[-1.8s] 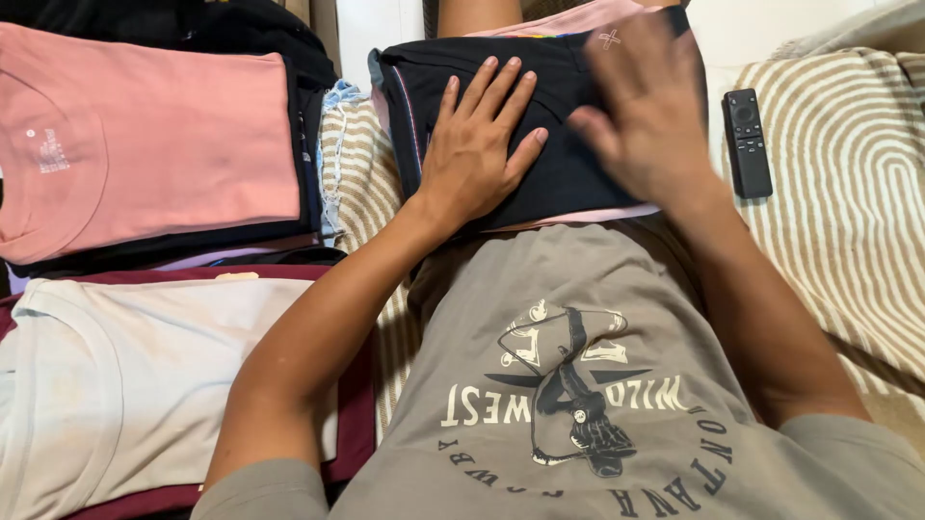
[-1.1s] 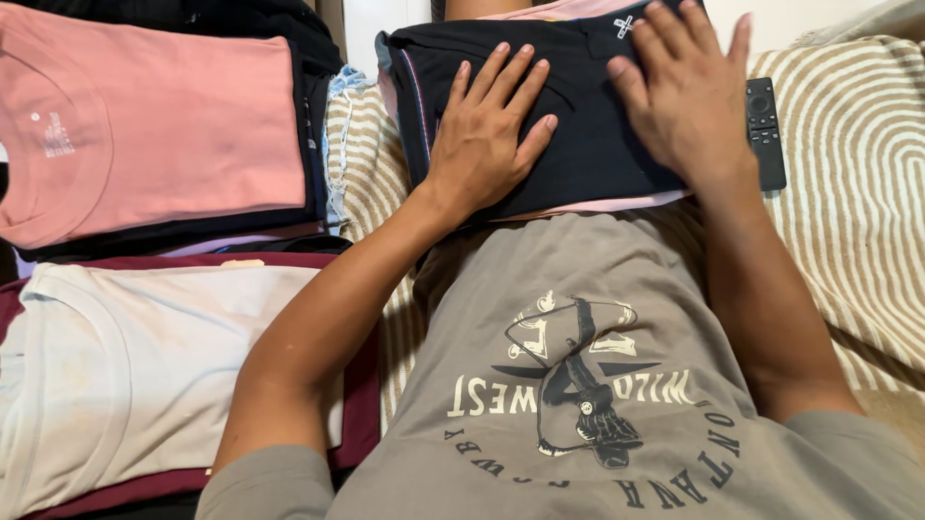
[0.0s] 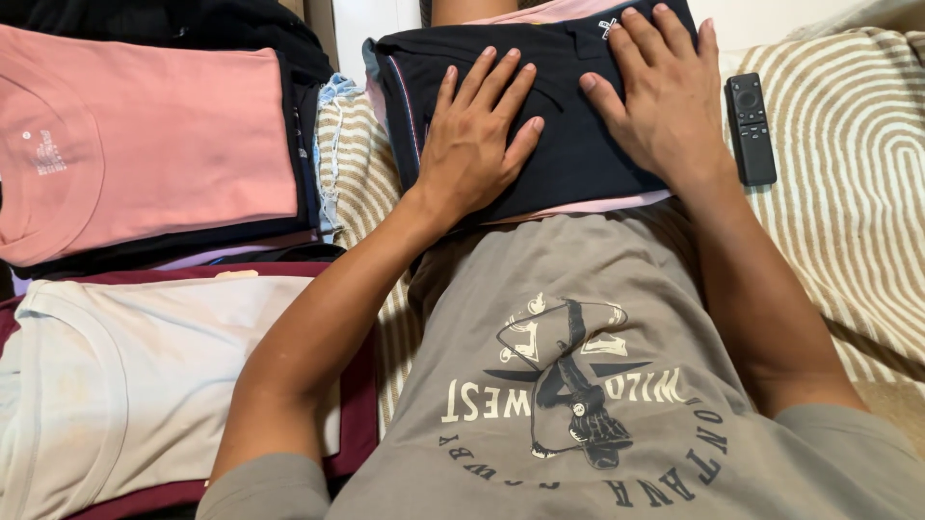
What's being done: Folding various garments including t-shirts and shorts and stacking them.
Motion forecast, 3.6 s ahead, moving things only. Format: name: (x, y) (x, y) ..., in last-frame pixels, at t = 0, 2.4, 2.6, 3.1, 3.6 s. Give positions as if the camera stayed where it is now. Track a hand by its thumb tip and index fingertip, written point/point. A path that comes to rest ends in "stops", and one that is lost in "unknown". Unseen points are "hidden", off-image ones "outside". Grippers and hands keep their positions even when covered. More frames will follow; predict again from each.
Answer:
left hand: (537, 122)/(530, 64) (415, 21)/(398, 8) (524, 123)/(506, 119) (538, 148)/(509, 139) (538, 132)/(532, 62)
right hand: (591, 82)/(619, 33) outside (618, 107)/(623, 74) (597, 148)/(596, 85) (575, 115)/(582, 63)

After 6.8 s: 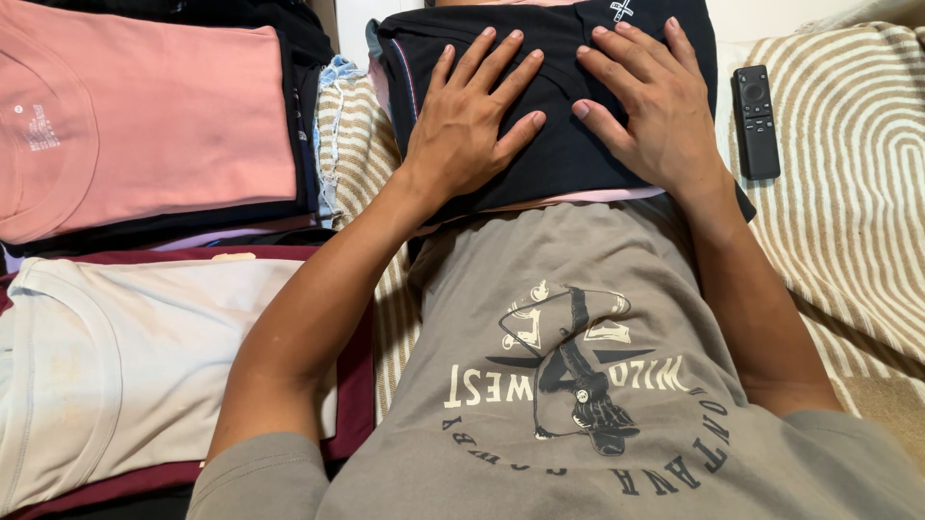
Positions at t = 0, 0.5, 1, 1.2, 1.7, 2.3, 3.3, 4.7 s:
dark navy t-shirt with white X logo: (552, 101) (552, 101) (552, 101) (552, 101) (557, 101) (566, 85) (611, 64) (149, 115)
left hand: (540, 120)/(536, 53) (541, 118)/(536, 45) (537, 123)/(535, 53) (530, 131)/(527, 58) (537, 144)/(556, 95) (656, 152)/(682, 151) outside/(503, 14) outside
right hand: (582, 108)/(588, 60) (582, 108)/(589, 59) (603, 102)/(622, 42) (648, 101)/(688, 34) (735, 39)/(719, 50) outside (821, 18)/(759, 57) (301, 57)/(274, 18)

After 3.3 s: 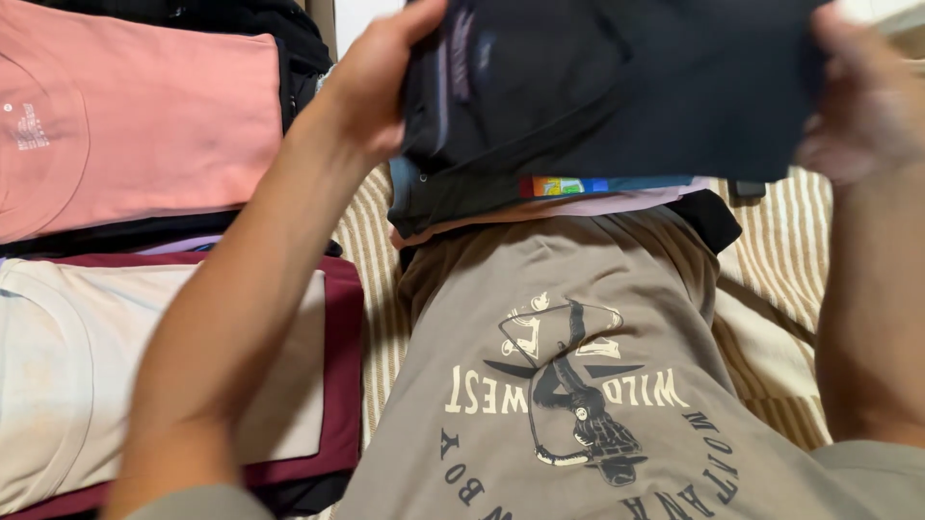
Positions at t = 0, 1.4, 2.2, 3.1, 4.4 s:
dark navy t-shirt with white X logo: (607, 72) (138, 117) (127, 120) (171, 119) (171, 119)
left hand: outside/(501, 21) outside (98, 111)/(37, 58) (529, 149)/(531, 80) (518, 130)/(512, 63)
right hand: (812, 30)/(752, 66) (299, 60)/(273, 21) (383, 78)/(374, 54) (589, 112)/(601, 59) (615, 97)/(624, 55)

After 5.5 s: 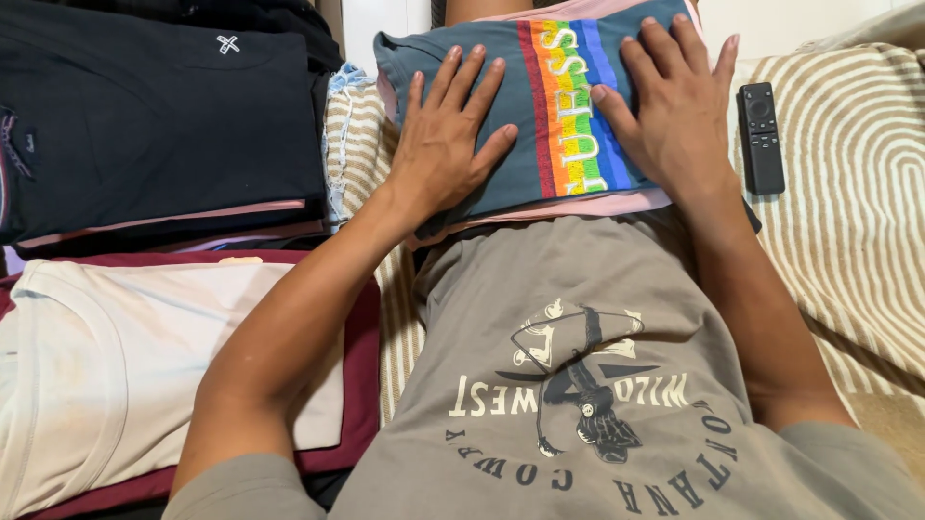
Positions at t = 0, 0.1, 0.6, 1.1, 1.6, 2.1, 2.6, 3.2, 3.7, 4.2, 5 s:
left hand: (512, 132)/(497, 58) (519, 132)/(505, 53) (521, 140)/(512, 69) (522, 138)/(512, 68) (523, 141)/(531, 90) (526, 141)/(516, 70) (504, 91)/(479, 19) (531, 128)/(508, 48) (524, 151)/(517, 73) (391, 54)/(371, 29) (488, 100)/(477, 42)
right hand: (598, 93)/(628, 47) (593, 88)/(618, 34) (595, 101)/(614, 55) (598, 99)/(614, 57) (592, 100)/(606, 59) (561, 120)/(578, 60) (519, 80)/(527, 25) (545, 110)/(559, 50) (605, 106)/(632, 43) (454, 151)/(442, 121) (539, 106)/(540, 53)

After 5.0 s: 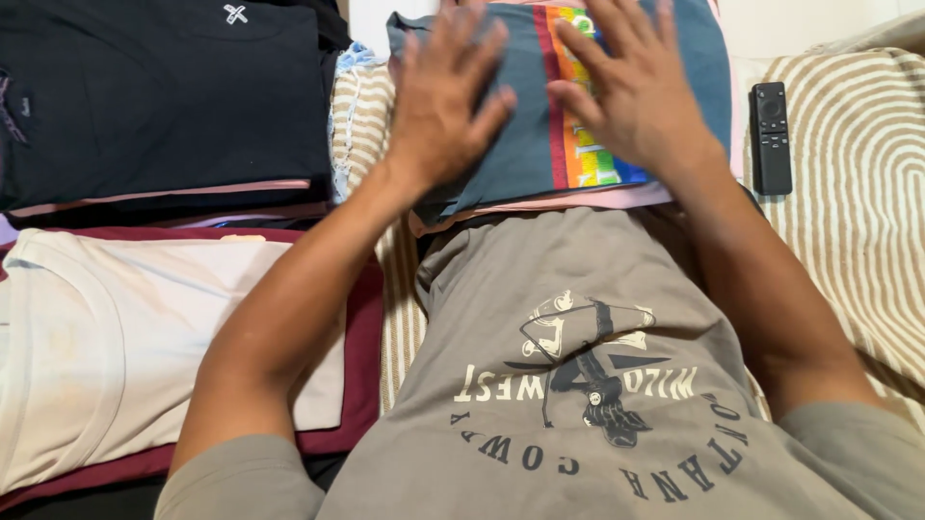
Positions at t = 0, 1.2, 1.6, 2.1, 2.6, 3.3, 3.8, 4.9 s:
left hand: (502, 92)/(495, 31) (513, 105)/(514, 48) (515, 106)/(513, 46) (548, 132)/(552, 59) (540, 134)/(545, 66) (540, 134)/(544, 68) (540, 135)/(544, 69) (510, 105)/(488, 81)
right hand: (555, 100)/(558, 45) (639, 35)/(677, 1) (596, 76)/(623, 34) (577, 109)/(587, 51) (650, 88)/(681, 31) (649, 89)/(681, 34) (650, 89)/(680, 35) (652, 101)/(677, 48)

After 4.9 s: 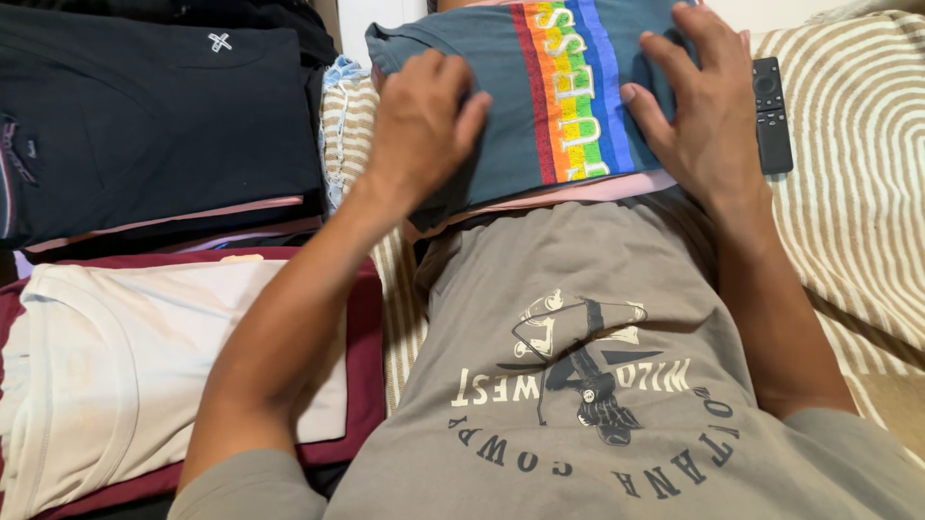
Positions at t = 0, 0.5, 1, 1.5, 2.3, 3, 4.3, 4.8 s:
teal Guess t-shirt with rainbow stripes: (549, 98) (549, 98) (549, 98) (549, 98) (549, 98) (529, 104) (566, 115) (468, 140)
left hand: (490, 110)/(467, 87) (488, 130)/(467, 127) (482, 95)/(487, 97) (441, 33)/outside (456, 61)/(451, 18) outside (422, 31)/(456, 37) (305, 109)/(354, 115)
right hand: (629, 98)/(650, 44) (607, 121)/(610, 78) (606, 107)/(612, 56) (590, 90)/(609, 32) (704, 16)/outside (658, 40)/(642, 62) (721, 81)/(695, 64) (622, 99)/(591, 70)

